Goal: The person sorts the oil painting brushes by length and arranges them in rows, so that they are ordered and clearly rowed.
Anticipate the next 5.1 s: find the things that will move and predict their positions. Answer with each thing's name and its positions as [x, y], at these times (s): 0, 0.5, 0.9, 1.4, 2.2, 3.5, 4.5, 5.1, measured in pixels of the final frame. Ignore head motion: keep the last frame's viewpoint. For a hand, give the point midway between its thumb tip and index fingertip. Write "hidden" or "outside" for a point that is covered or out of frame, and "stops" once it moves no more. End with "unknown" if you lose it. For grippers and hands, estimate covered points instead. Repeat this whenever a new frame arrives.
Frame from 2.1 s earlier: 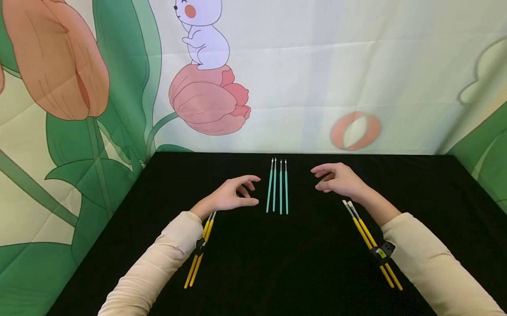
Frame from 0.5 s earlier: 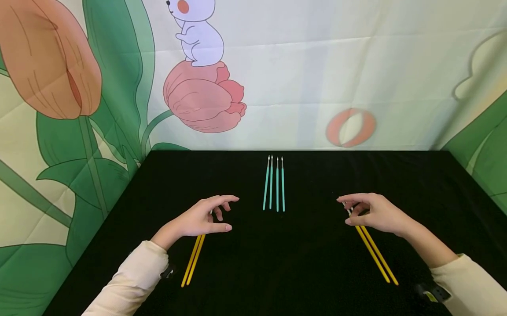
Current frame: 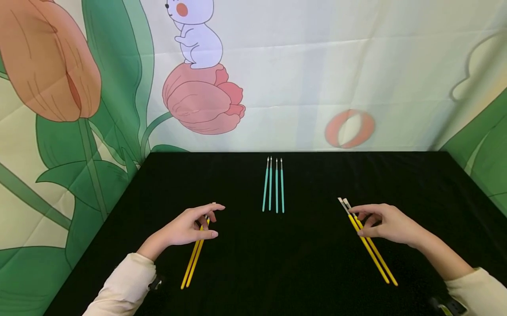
yellow paintbrush with red-brown bristles: [195, 247] [195, 247] [195, 247] [195, 247] [191, 241] [217, 239] [240, 244] [252, 253]
yellow paintbrush with wide white bristles: [370, 241] [370, 241] [370, 241] [370, 241] [373, 239] [368, 243] [363, 243] [358, 243]
left hand: [224, 216] [210, 221] [206, 226] [209, 227] [204, 229] [227, 228] [247, 232] [259, 239]
right hand: [346, 216] [353, 224] [356, 229] [355, 229] [359, 230] [353, 233] [348, 233] [345, 232]

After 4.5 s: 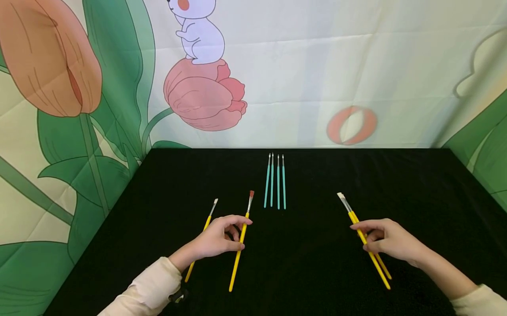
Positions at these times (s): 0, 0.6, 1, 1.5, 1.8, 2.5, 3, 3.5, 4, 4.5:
yellow paintbrush with red-brown bristles: [242, 241] [254, 249] [261, 254] [263, 257] stops
yellow paintbrush with wide white bristles: [364, 241] [360, 240] [356, 238] [345, 242] [338, 245] [323, 249] [313, 252] [303, 256] [294, 257] [285, 258]
left hand: [249, 229] [260, 235] [267, 241] [270, 244] [270, 241] stops
right hand: [349, 230] [346, 229] [342, 227] [332, 229] [325, 230] [312, 235] [304, 236] [295, 239] [287, 241] [279, 241]

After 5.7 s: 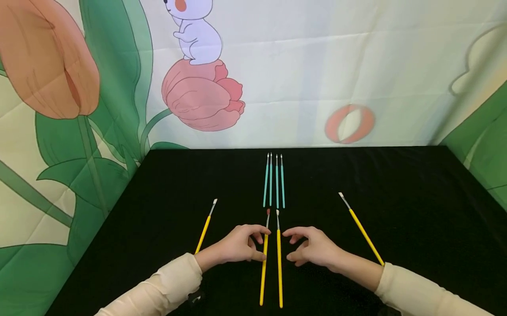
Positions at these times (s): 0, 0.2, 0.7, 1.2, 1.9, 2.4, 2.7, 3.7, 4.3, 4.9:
left hand: [267, 238] [266, 238] [260, 230] [249, 226] [235, 222] [226, 221] [220, 220] [211, 222] [214, 218] [220, 218]
right hand: [284, 238] [288, 235] [300, 229] [313, 225] [327, 221] [337, 219] [340, 219] [351, 222] [352, 217] [349, 217]

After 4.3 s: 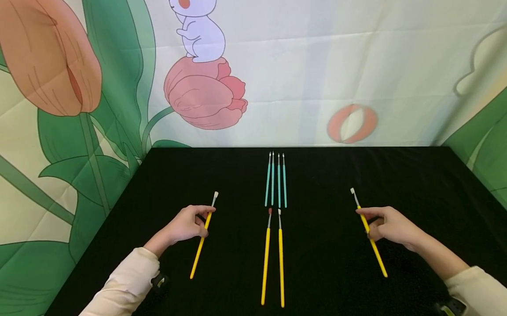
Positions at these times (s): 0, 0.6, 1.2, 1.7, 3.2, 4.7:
yellow paintbrush with white bristles: [204, 235] [211, 236] [219, 240] [229, 244] [251, 254] [253, 256]
yellow paintbrush with white bristles: [369, 233] [367, 233] [363, 234] [362, 235] [359, 238] [323, 253]
left hand: [215, 217] [222, 217] [230, 222] [238, 224] [257, 233] [260, 234]
right hand: [354, 218] [352, 217] [347, 219] [345, 220] [340, 221] [308, 232]

